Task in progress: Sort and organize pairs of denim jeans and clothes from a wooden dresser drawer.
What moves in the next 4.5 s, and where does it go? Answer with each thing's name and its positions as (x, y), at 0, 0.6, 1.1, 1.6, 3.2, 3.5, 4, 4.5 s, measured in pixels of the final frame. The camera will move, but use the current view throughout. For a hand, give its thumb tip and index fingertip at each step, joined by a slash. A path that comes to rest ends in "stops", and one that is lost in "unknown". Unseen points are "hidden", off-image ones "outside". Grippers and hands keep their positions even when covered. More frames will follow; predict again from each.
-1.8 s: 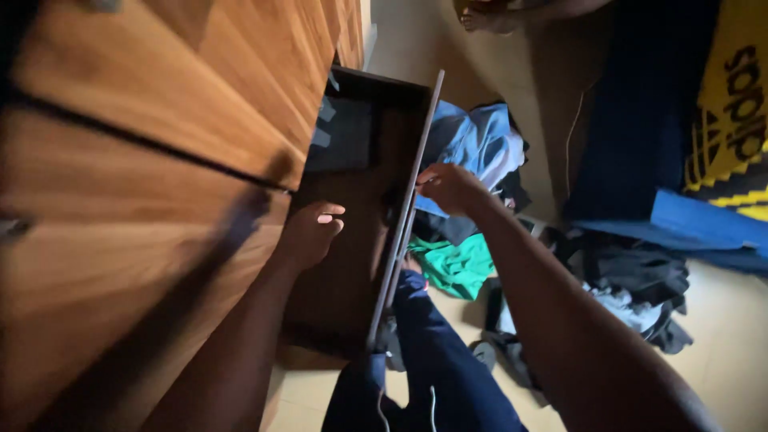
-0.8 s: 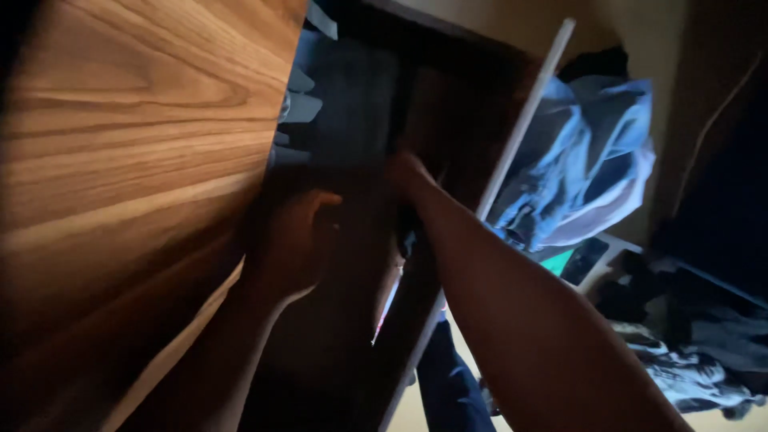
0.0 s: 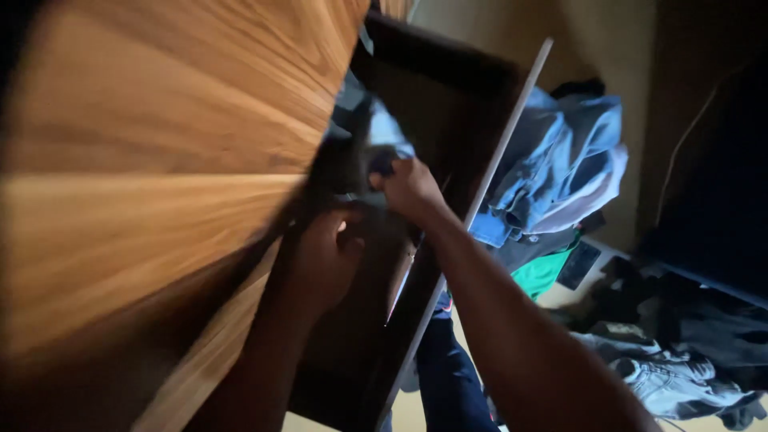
left hand: (358, 240)/(355, 217) (381, 366)/(319, 264) unknown
right hand: (373, 180)/(391, 181) (328, 367)/(323, 323) outside outside unknown

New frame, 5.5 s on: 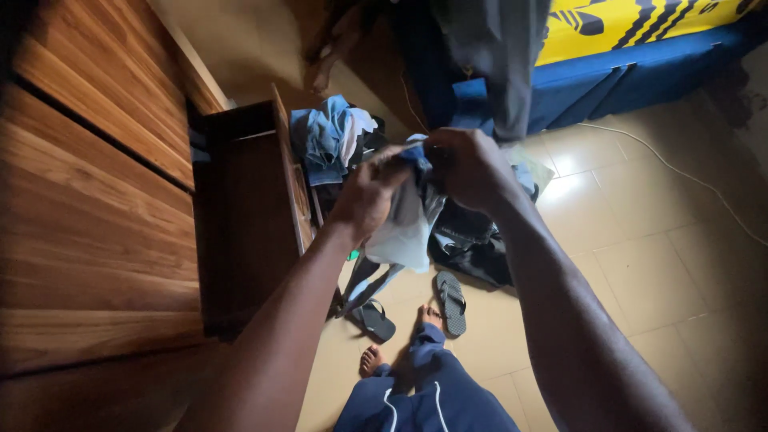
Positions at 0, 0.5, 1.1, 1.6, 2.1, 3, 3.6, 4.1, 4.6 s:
light blue denim jeans with white pocket linings: (406, 210) (481, 159) (558, 165) (491, 189) stops
left hand: (409, 168)/(418, 160) (401, 163)/(408, 159) (390, 183)/(393, 182) (382, 218)/(379, 213) (365, 244)/(360, 236) (358, 255)/(350, 241) (354, 285)/(347, 272) (358, 275)/(350, 262) (378, 255)/(374, 240)
right hand: (432, 169)/(419, 147) (553, 113)/(551, 105) (603, 150)/(602, 138) (537, 187)/(541, 175) (494, 217)/(498, 204) (460, 227)/(467, 206) (472, 256)/(480, 238) (447, 254)/(456, 242) (449, 237)/(452, 222)

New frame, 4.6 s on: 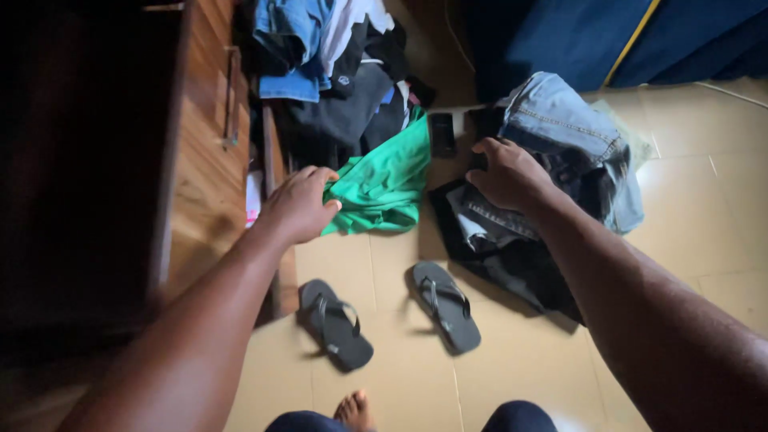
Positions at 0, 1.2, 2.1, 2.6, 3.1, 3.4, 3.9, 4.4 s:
light blue denim jeans with white pocket linings: (570, 138) (570, 138) (570, 138) (570, 138) (600, 105) (595, 98) (640, 40) hidden
left hand: (337, 205)/(332, 177) (322, 198)/(316, 170) (350, 162)/(339, 137) (349, 164)/(343, 140) (346, 184)/(338, 161) (360, 181)/(356, 156) (369, 178)/(365, 149) (363, 119)/(356, 10)
right hand: (469, 179)/(477, 152) (428, 200)/(432, 183) (520, 131)/(522, 118) (523, 167)/(525, 154) (533, 192)/(568, 149) (551, 184)/(585, 143) (639, 114)/(631, 109) outside

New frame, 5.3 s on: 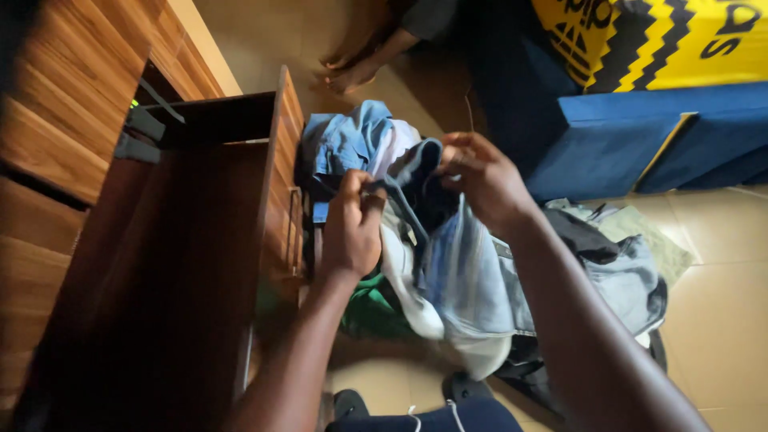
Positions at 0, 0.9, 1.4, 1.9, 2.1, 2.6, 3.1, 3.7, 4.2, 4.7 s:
light blue denim jeans with white pocket linings: (450, 258) (354, 238) (409, 232) (411, 233) (405, 232) (392, 240) (404, 215) (432, 226) (426, 244) (426, 248)
left hand: (388, 195)/(380, 188) (236, 139)/(251, 144) (282, 173)/(291, 175) (303, 194)/(312, 202) (301, 192)/(308, 201) (287, 192)/(293, 202) (242, 137)/(254, 152) (350, 194)/(350, 206) (427, 226)/(415, 199) (418, 227)/(408, 214)
right hand: (450, 155)/(446, 142) (444, 238)/(448, 234) (527, 172)/(525, 170) (529, 189)/(529, 173) (512, 201)/(516, 178) (475, 228)/(480, 215) (579, 164)/(575, 153) (519, 168)/(521, 158) (429, 218)/(425, 211) (426, 224)/(423, 213)

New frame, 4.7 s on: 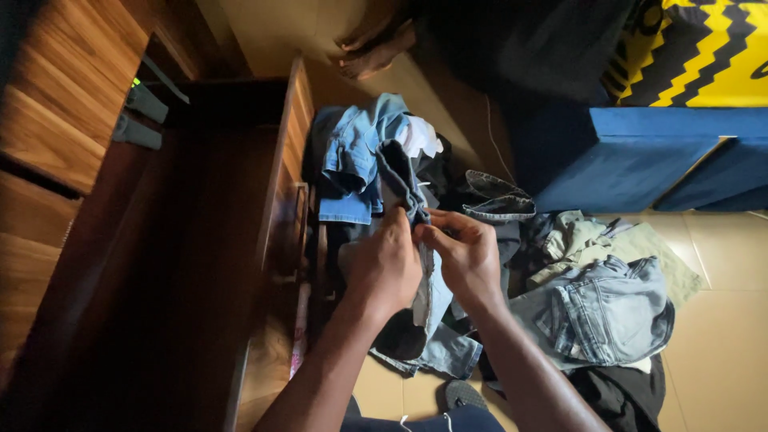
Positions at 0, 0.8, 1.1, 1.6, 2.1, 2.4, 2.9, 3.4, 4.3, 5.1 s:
light blue denim jeans with white pocket linings: (420, 258) (418, 256) (418, 256) (457, 231) (480, 245) (457, 288) (410, 270) (454, 255) (445, 265) (441, 262)
left hand: (413, 233)/(403, 218) (413, 226)/(409, 226) (414, 225)/(412, 225) (400, 232)/(378, 183) (399, 275)/(412, 269) (356, 251)/(392, 248) (311, 231)/(388, 238) (401, 264)/(409, 257) (402, 254)/(407, 242) (417, 248)/(412, 243)
right hand: (422, 229)/(419, 217) (427, 217)/(420, 213) (430, 228)/(428, 215) (594, 156)/(587, 124) (635, 122)/(644, 101) (550, 155)/(517, 170) (503, 236)/(491, 234) (545, 197)/(534, 194) (507, 224)/(498, 229) (525, 204)/(536, 187)

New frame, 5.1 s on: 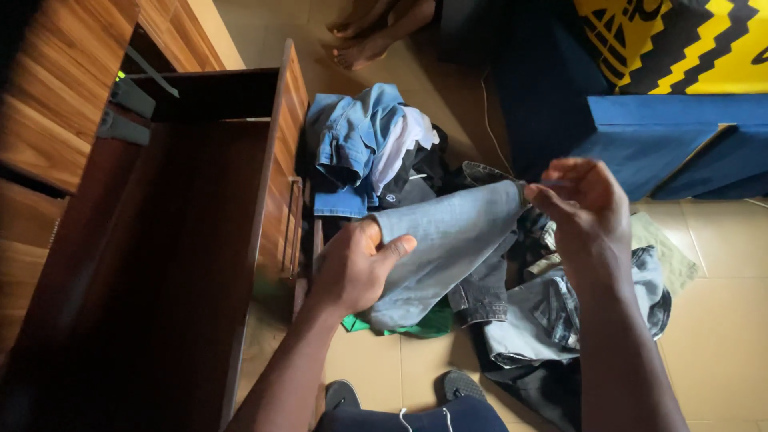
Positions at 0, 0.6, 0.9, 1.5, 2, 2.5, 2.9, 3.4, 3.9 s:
light blue denim jeans with white pocket linings: (438, 252) (426, 266) (435, 245) (415, 274) (423, 292) (448, 256) (444, 267) (434, 269) (438, 271)
left hand: (413, 239)/(408, 232) (391, 234)/(382, 196) (378, 245)/(379, 222) (369, 267)/(374, 251) (352, 255)/(363, 242) (372, 238)/(362, 215) (372, 238)/(363, 236) (358, 230)/(359, 218) (345, 224)/(339, 202)
right hand: (524, 193)/(536, 175) (440, 239)/(438, 235) (442, 192)/(436, 190) (514, 233)/(489, 219) (487, 255)/(473, 252) (502, 242)/(485, 232) (516, 234)/(485, 225) (515, 258)/(490, 251) (500, 259)/(476, 237)

